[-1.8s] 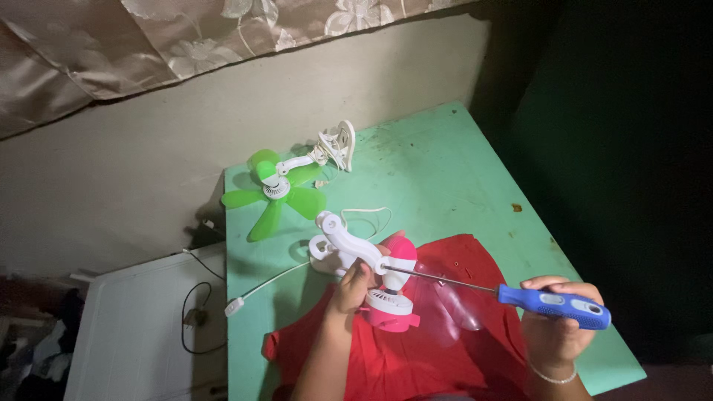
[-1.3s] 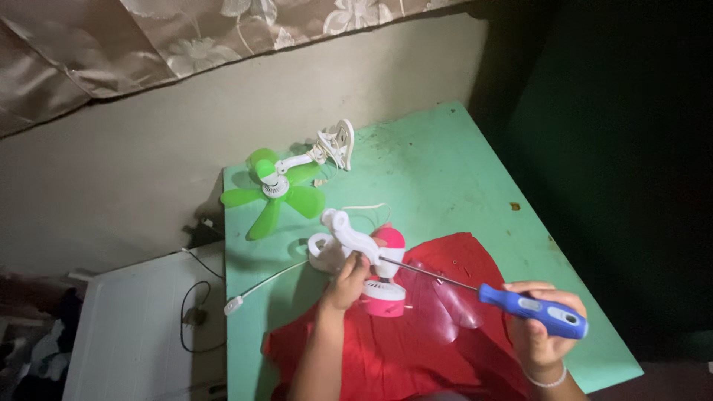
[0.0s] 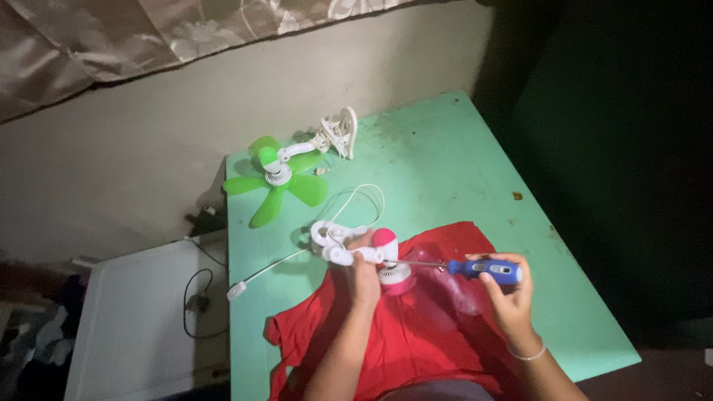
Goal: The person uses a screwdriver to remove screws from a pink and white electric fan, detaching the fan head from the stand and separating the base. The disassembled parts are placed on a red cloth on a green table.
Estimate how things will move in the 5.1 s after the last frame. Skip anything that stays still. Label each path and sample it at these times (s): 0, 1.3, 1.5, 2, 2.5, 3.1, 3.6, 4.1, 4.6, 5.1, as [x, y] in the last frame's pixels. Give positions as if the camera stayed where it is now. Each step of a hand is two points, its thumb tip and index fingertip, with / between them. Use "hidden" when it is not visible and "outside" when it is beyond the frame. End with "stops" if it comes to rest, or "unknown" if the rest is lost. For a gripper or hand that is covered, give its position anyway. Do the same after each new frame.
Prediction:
blue-handled screwdriver: [466, 268] [447, 269] [440, 282] [436, 268] [446, 273] [447, 284] [445, 291] [453, 286] [447, 297] [447, 285]
left hand: [352, 250]/[363, 237] [326, 232]/[335, 246] [329, 229]/[334, 242] [335, 230]/[339, 245] [342, 231]/[344, 247] [347, 230]/[348, 245] [351, 224]/[349, 239] [346, 231]/[347, 245] [352, 227]/[349, 242] [356, 222]/[352, 236]
right hand: [483, 275]/[494, 260] [471, 278]/[477, 264] [458, 295]/[471, 279] [449, 290]/[462, 270] [461, 295]/[467, 276] [463, 297]/[463, 286] [459, 317]/[450, 290] [474, 293]/[455, 286] [461, 329]/[445, 290] [476, 303]/[437, 277]

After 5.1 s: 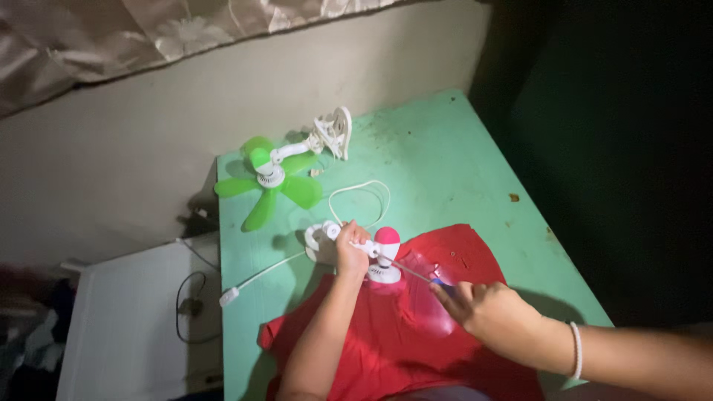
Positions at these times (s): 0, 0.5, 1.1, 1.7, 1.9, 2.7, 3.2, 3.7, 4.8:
blue-handled screwdriver: [443, 287] [458, 264] [444, 286] [449, 287] [460, 273] [437, 286] [450, 277] [446, 259] [452, 264]
right hand: [474, 306]/[434, 279] [496, 262]/[484, 257] [469, 320]/[453, 294] [471, 283]/[465, 276] [499, 270]/[479, 276] [461, 321]/[467, 304] [466, 292]/[488, 271] [482, 282]/[488, 254] [478, 264]/[485, 246]

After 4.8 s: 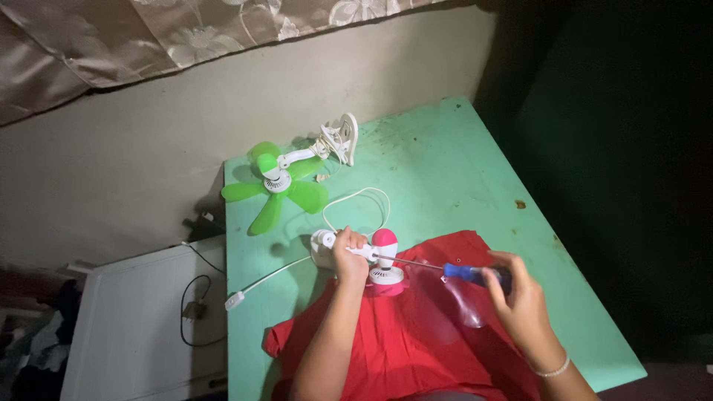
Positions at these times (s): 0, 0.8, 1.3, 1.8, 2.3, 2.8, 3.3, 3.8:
blue-handled screwdriver: [458, 272] [446, 274] [451, 272] [473, 277] [438, 245] [431, 223] [428, 209] [430, 204]
pink and white electric fan: [374, 256] [373, 258] [377, 258] [397, 281] [394, 280] [391, 277] stops
left hand: [345, 228]/[343, 243] [345, 229]/[343, 243] [347, 230]/[346, 245] [351, 260]/[359, 276] [347, 264]/[354, 273] [343, 261]/[352, 268] [341, 260]/[351, 268] [343, 255]/[352, 262]
right hand: [485, 272]/[492, 254] [475, 300]/[469, 273] [480, 294]/[482, 268] [489, 283]/[512, 251] [456, 245]/[463, 204] [439, 216]/[449, 185] [436, 193]/[441, 163] [437, 184]/[446, 158]

